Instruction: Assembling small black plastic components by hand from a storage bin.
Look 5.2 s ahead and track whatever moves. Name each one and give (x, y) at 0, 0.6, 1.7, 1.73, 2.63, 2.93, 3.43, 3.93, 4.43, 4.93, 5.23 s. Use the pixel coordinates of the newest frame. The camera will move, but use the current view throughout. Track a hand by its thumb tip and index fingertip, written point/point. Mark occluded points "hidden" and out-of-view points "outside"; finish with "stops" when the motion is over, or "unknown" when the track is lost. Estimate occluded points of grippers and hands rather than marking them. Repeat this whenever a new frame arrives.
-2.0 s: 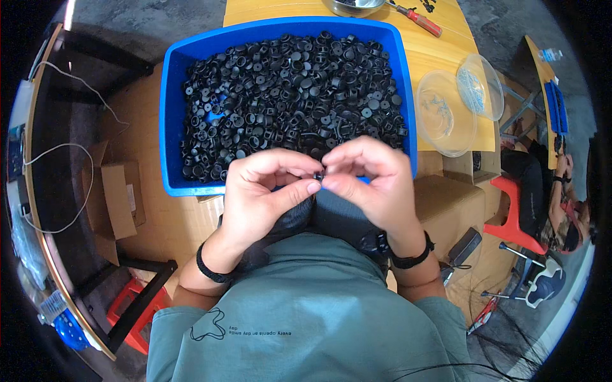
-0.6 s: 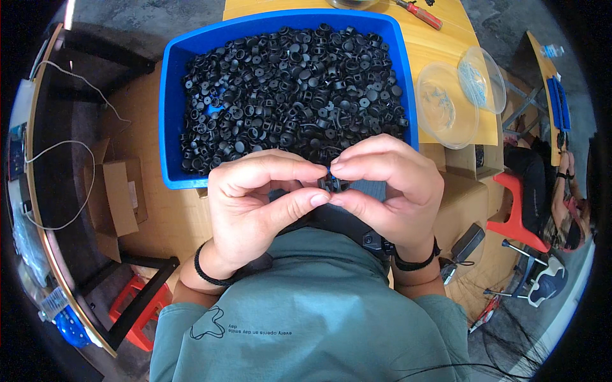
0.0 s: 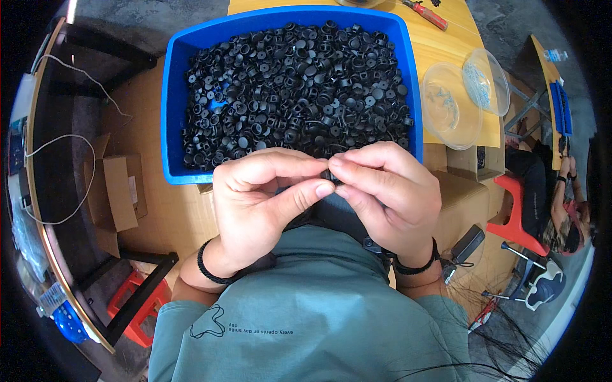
black plastic cord lock: (329, 177) hidden (137, 175) (138, 175) hidden hidden hidden hidden hidden hidden hidden
black plastic plunger cap: hidden hidden hidden hidden hidden hidden (285, 125) (282, 136) (288, 136) (299, 139) (328, 156)
left hand: (326, 193)/(325, 169) (314, 182)/(310, 164) (131, 174)/(131, 170) (134, 174)/(134, 170) (337, 142)/(345, 125) (321, 128)/(321, 117) (286, 132)/(289, 115) (281, 145)/(282, 124) (286, 145)/(287, 124) (298, 149)/(300, 124) (316, 159)/(325, 138)
right hand: (335, 186)/(332, 163) (323, 183)/(326, 154) (442, 104)/(446, 102) (443, 103)/(446, 103) (460, 120)/(457, 109) (453, 121)/(449, 105) (455, 105)/(454, 96) (437, 91)/(435, 85) (442, 95)/(438, 87) (423, 106)/(423, 101) (434, 112)/(440, 112)

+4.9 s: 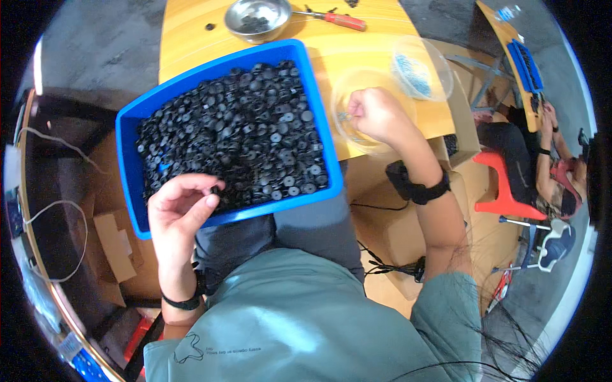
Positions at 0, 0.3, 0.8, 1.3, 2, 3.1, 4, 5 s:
black plastic plunger cap: (215, 191) (231, 204) (235, 223) (238, 224) (224, 213) (220, 219) (227, 221) (229, 217)
small metal spring: hidden hidden (244, 224) (247, 224) (230, 212) (227, 219) hidden hidden
black plastic socket cap: hidden hidden hidden hidden (267, 112) (246, 210) (239, 221) (233, 215)
left hand: (217, 199)/(212, 179) (220, 210)/(228, 189) (224, 230)/(232, 207) (233, 229)/(233, 211) (218, 219)/(219, 197) (220, 232)/(213, 205) (226, 235)/(219, 214) (229, 229)/(223, 213)
right hand: (356, 117)/(355, 112) (351, 125)/(357, 124) (246, 228)/(254, 221) (249, 229)/(255, 223) (267, 118)/(272, 103) (246, 226)/(239, 196) (245, 233)/(237, 209) (237, 231)/(223, 208)

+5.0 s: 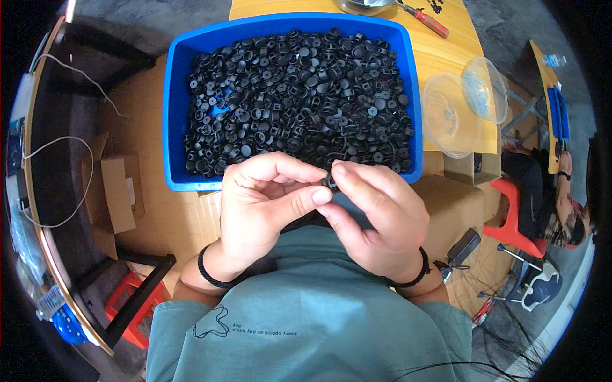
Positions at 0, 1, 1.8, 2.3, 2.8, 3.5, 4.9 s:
black plastic plunger cap: (328, 181) (164, 151) hidden hidden hidden hidden hidden
small metal spring: hidden hidden hidden hidden hidden (440, 128) (333, 148)
left hand: (323, 195)/(321, 176) (157, 159)/(158, 146) (155, 176)/(156, 169) (142, 175)/(143, 168) (177, 175)/(173, 154) (326, 110)/(327, 103) (318, 153)/(321, 134)
right hand: (327, 199)/(335, 169) (452, 115)/(451, 104) (448, 118)/(449, 113) (441, 110)/(440, 107) (438, 123)/(439, 123) (443, 130)/(443, 121) (371, 94)/(371, 79)

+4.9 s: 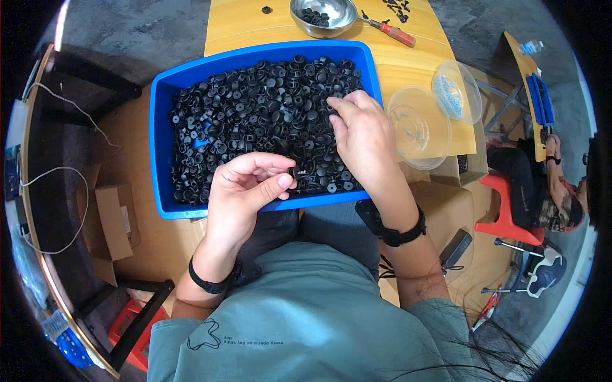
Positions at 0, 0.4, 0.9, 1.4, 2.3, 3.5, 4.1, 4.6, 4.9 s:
black plastic plunger cap: (294, 174) (284, 175) (309, 200) (315, 197) (316, 197) (201, 192) hidden hidden hidden
small metal spring: (302, 173) (293, 174) (319, 199) hidden hidden hidden hidden hidden hidden
black plastic socket cap: (333, 111) (336, 128) (330, 197) (325, 198) (323, 197) hidden hidden hidden hidden
small metal spring: hidden hidden hidden hidden hidden hidden (410, 126) (366, 196) (354, 199)
left hand: (289, 179)/(290, 161) (282, 185)/(281, 162) (307, 218)/(302, 194) (309, 214)/(308, 191) (313, 212)/(310, 195) (198, 198)/(191, 181) (124, 202)/(114, 189) (360, 211)/(352, 199) (350, 207)/(347, 203)
right hand: (339, 116)/(337, 101) (340, 142)/(344, 124) (332, 211)/(328, 179) (327, 214)/(323, 182) (323, 208)/(320, 180) (410, 137)/(412, 129) (415, 123)/(415, 124) (380, 184)/(378, 177) (367, 191)/(366, 182)

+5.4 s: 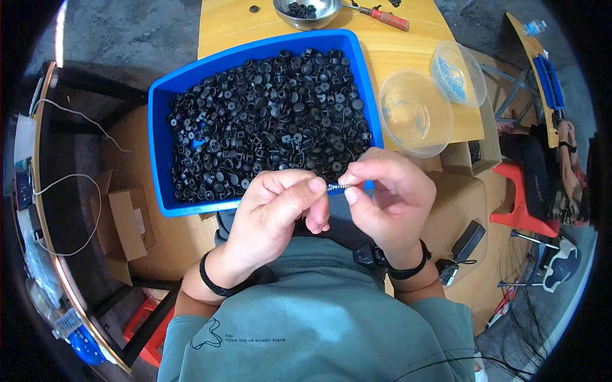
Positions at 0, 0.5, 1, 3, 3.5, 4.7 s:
small metal spring: (337, 186) (335, 192) (348, 191) (371, 179) (346, 186) (263, 162)
black plastic plunger cap: hidden hidden hidden (363, 167) (341, 180) (255, 164)
left hand: (321, 181)/(322, 220) (329, 192)/(325, 218) (334, 179)/(334, 217) (357, 170)/(358, 146) (336, 190)/(332, 175) (251, 170)/(250, 154)
right hand: (347, 188)/(351, 168) (342, 190)/(344, 199) (353, 195)/(365, 190) (378, 185)/(385, 174) (348, 195)/(358, 189) (360, 133)/(367, 118)

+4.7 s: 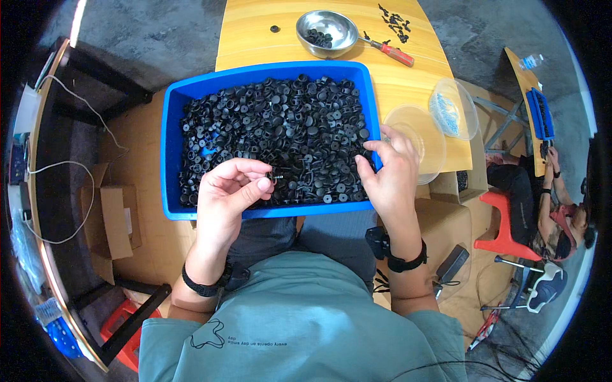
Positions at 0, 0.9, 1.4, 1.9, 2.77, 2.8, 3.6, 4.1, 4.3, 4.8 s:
small metal spring: (278, 177) (314, 200) (324, 204) (325, 205) hidden hidden hidden hidden hidden hidden
black plastic plunger cap: (271, 178) (307, 197) (314, 203) (318, 204) (322, 209) (322, 208) (188, 189) (145, 181) (136, 191) hidden
black plastic socket cap: hidden (324, 195) (334, 202) (332, 205) (327, 210) (327, 209) hidden hidden hidden hidden
left hand: (267, 182)/(267, 168) (296, 201)/(306, 183) (309, 218)/(307, 190) (313, 220)/(312, 198) (315, 222)/(315, 206) (316, 221)/(315, 204) (316, 216)/(314, 192) (140, 185)/(140, 177) (129, 192)/(127, 187) (331, 179)/(338, 164)
right hand: (363, 159)/(370, 145) (329, 206)/(327, 178) (336, 215)/(338, 185) (335, 217)/(334, 191) (330, 218)/(329, 198) (330, 218)/(329, 197) (316, 218)/(320, 197) (399, 153)/(400, 152) (398, 154)/(397, 151) (409, 170)/(412, 168)

